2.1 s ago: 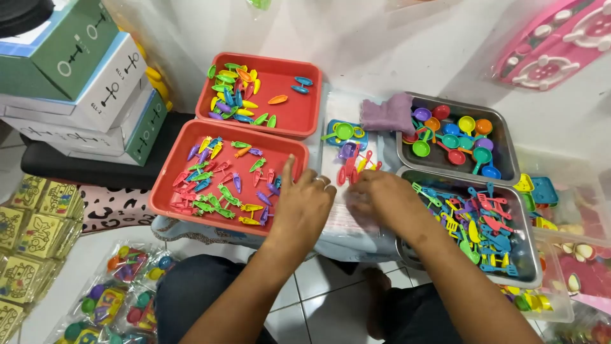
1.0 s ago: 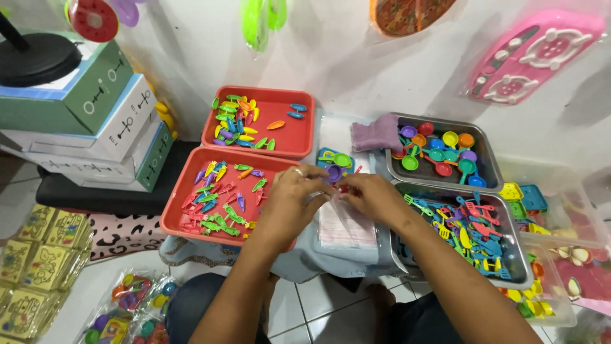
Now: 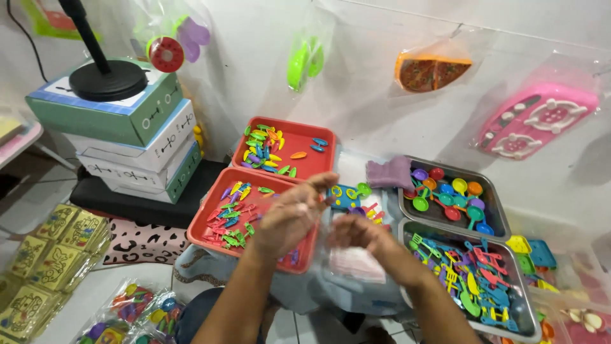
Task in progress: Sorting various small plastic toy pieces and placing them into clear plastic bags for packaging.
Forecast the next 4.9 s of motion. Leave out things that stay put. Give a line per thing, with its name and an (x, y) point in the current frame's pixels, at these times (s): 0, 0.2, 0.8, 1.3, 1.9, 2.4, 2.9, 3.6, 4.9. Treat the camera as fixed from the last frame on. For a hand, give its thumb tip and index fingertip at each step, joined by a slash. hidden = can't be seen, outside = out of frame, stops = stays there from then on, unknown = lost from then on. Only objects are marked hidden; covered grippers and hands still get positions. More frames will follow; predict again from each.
clear plastic bag: (329, 229) (344, 241) (364, 242) (356, 234) (345, 261) (353, 266) (352, 258) (364, 259) (365, 270)
blue toy stove with yellow burners: (344, 196) (344, 196) (344, 196) (344, 196) (344, 196) (339, 189) (387, 163) (429, 205) (422, 205)
left hand: (303, 212)/(310, 211) (324, 199)/(343, 180) (362, 223)/(362, 216) (352, 213)/(359, 213) (338, 224)/(343, 225) (342, 236)/(350, 236) (342, 229)/(348, 231) (357, 224)/(364, 222) (367, 273)/(377, 223)
right hand: (368, 245)/(333, 226) (337, 263)/(338, 260) (370, 233)/(393, 205) (368, 242)/(400, 190) (345, 220)/(344, 174) (338, 206)/(353, 159) (407, 161)/(402, 159) (437, 224)/(442, 202) (427, 214)/(424, 216)

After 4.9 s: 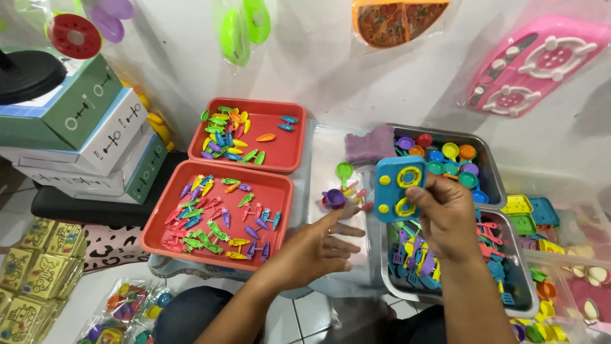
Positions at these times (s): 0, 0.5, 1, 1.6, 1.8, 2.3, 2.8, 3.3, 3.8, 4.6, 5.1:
clear plastic bag: (346, 263) (345, 252) (345, 263) (349, 263) (351, 262) (351, 260) (355, 268) (357, 266) (357, 267) (345, 267) (337, 268)
blue toy stove with yellow burners: (400, 189) (377, 206) (386, 197) (374, 207) (376, 210) (374, 205) (374, 217) (372, 218) (374, 214) (368, 215) (362, 216)
left hand: (345, 269)/(354, 210) (341, 214)/(351, 208) (351, 232)/(357, 222) (353, 228)/(360, 223) (349, 227)/(357, 225) (348, 224)/(356, 219) (347, 224)/(359, 222) (346, 226)/(356, 220) (346, 222)/(358, 225) (348, 231)/(356, 221) (344, 225)/(352, 218)
right hand: (412, 192)/(410, 194) (388, 208)/(387, 209) (391, 199)/(390, 197) (379, 208)/(381, 207) (380, 212)/(382, 212) (379, 205)/(381, 208) (381, 219)/(384, 220) (379, 213)/(380, 221) (381, 210)/(382, 217) (369, 221)/(371, 194) (367, 216)/(367, 200)

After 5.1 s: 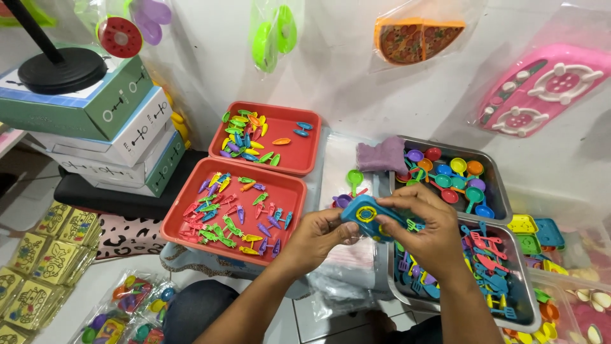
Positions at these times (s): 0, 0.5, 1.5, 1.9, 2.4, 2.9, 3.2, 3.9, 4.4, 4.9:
clear plastic bag: (346, 268) (340, 273) (344, 278) (343, 281) (342, 274) (341, 270) (341, 270) (341, 265) (347, 257) (358, 247)
blue toy stove with yellow burners: (372, 218) (371, 223) (363, 228) (364, 231) (348, 220) (346, 220) (347, 221) (346, 226) (348, 231) (362, 227)
left hand: (353, 227)/(362, 220) (355, 238)/(361, 226) (353, 227)/(360, 217) (355, 231)/(363, 215) (338, 205)/(346, 196) (336, 202)/(344, 202) (338, 202)/(345, 194) (341, 203)/(348, 195) (340, 207)/(349, 198) (357, 244)/(359, 231)
right hand: (377, 218)/(378, 203) (380, 221)/(376, 211) (373, 233)/(363, 215) (368, 236)/(351, 217) (367, 220)/(365, 204) (368, 216)/(366, 202) (370, 213)/(368, 200) (363, 224)/(363, 212) (361, 229)/(364, 220) (372, 223)/(374, 213)

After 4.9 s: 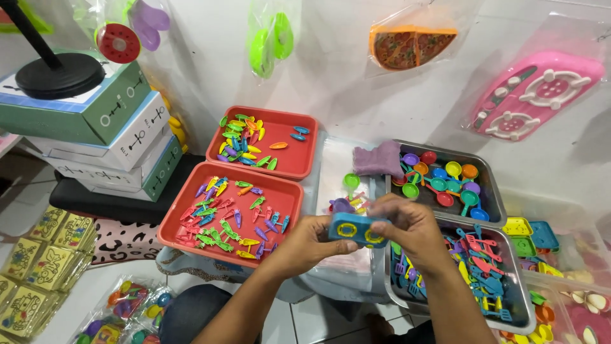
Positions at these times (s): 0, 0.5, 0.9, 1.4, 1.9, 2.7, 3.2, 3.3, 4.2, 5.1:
clear plastic bag: (355, 250) (358, 248) (365, 242) (377, 232) (370, 227) (380, 207) (346, 195) (346, 196) (338, 220) (334, 222)
blue toy stove with yellow burners: (359, 230) (364, 235) (349, 244) (362, 237) (359, 245) (351, 254) (339, 244) (340, 243) (326, 274) (317, 273)
left hand: (355, 248)/(357, 234) (354, 248)/(357, 234) (351, 260)/(363, 236) (356, 256)/(359, 243) (358, 252)/(362, 230) (362, 255)/(368, 238) (343, 214)/(350, 204) (338, 215)/(345, 205) (334, 189)/(339, 182) (327, 193)/(331, 188)
right hand: (369, 226)/(370, 216) (378, 221)/(380, 211) (376, 257)/(379, 248) (381, 237)/(382, 225) (376, 236)/(378, 227) (395, 210)/(395, 204) (358, 244)/(353, 229) (356, 248)/(349, 228) (357, 214)/(357, 177) (373, 217)/(378, 208)

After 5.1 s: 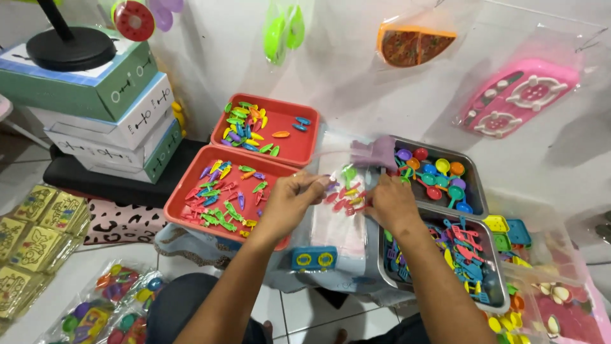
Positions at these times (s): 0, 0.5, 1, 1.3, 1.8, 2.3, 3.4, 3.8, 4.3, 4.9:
clear plastic bag: (332, 210) (327, 214) (321, 215) (322, 213) (320, 207) (318, 226) (325, 234) (324, 237) (329, 235) (328, 231)
red toy cutlery set: (350, 198) (350, 198) (343, 199) (346, 200) (364, 176) (331, 204) (385, 175) (357, 191) (348, 205) (344, 212)
left hand: (327, 183)/(331, 179) (322, 189)/(327, 185) (317, 190)/(324, 186) (313, 188)/(320, 182) (305, 179)/(312, 176) (311, 184)/(324, 198) (339, 215)/(351, 213) (338, 221)/(347, 210) (341, 223)/(348, 212) (346, 234)/(349, 210)
right hand: (365, 211)/(370, 203) (367, 211)/(370, 197) (365, 200)/(366, 195) (368, 194)/(364, 191) (389, 173)/(386, 166) (354, 210)/(348, 207) (403, 182)/(413, 167) (367, 195)/(371, 177) (362, 201)/(360, 184) (364, 209)/(358, 197)

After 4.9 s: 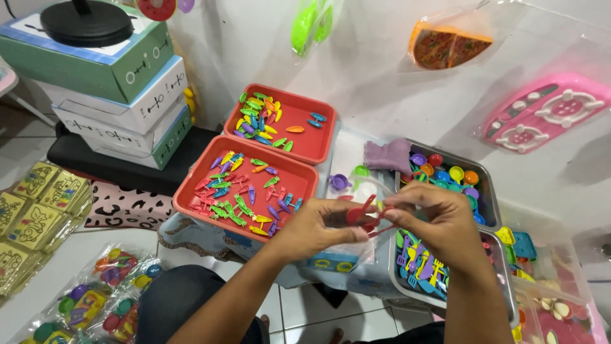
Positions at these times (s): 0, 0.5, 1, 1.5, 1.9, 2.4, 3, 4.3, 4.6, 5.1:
clear plastic bag: (348, 234) (367, 204) (369, 199) (378, 188) (383, 185) (384, 188) (392, 173) (385, 199) (383, 200) (393, 204)
blue toy stove with yellow burners: (333, 262) (344, 256) (345, 249) (350, 246) (349, 246) (355, 246) (355, 241) (356, 242) (355, 246) (356, 237)
red toy cutlery set: (368, 216) (363, 210) (365, 210) (378, 202) (364, 212) (372, 202) (377, 205) (372, 211) (372, 218) (378, 225)
left hand: (366, 239)/(370, 213) (360, 231)/(364, 222) (356, 234)/(362, 223) (358, 242)/(365, 230) (359, 239)/(364, 227) (350, 261)/(366, 229) (347, 253)/(357, 230) (351, 260)/(358, 235) (348, 262)/(352, 241) (356, 255)/(364, 216)
right hand: (388, 214)/(384, 201) (377, 210)/(374, 198) (386, 206)/(383, 189) (395, 198)/(392, 193) (376, 214)/(373, 199) (385, 204)/(381, 194) (398, 195)/(391, 183) (380, 207)/(384, 197) (377, 208)/(376, 175) (414, 194)/(406, 189)

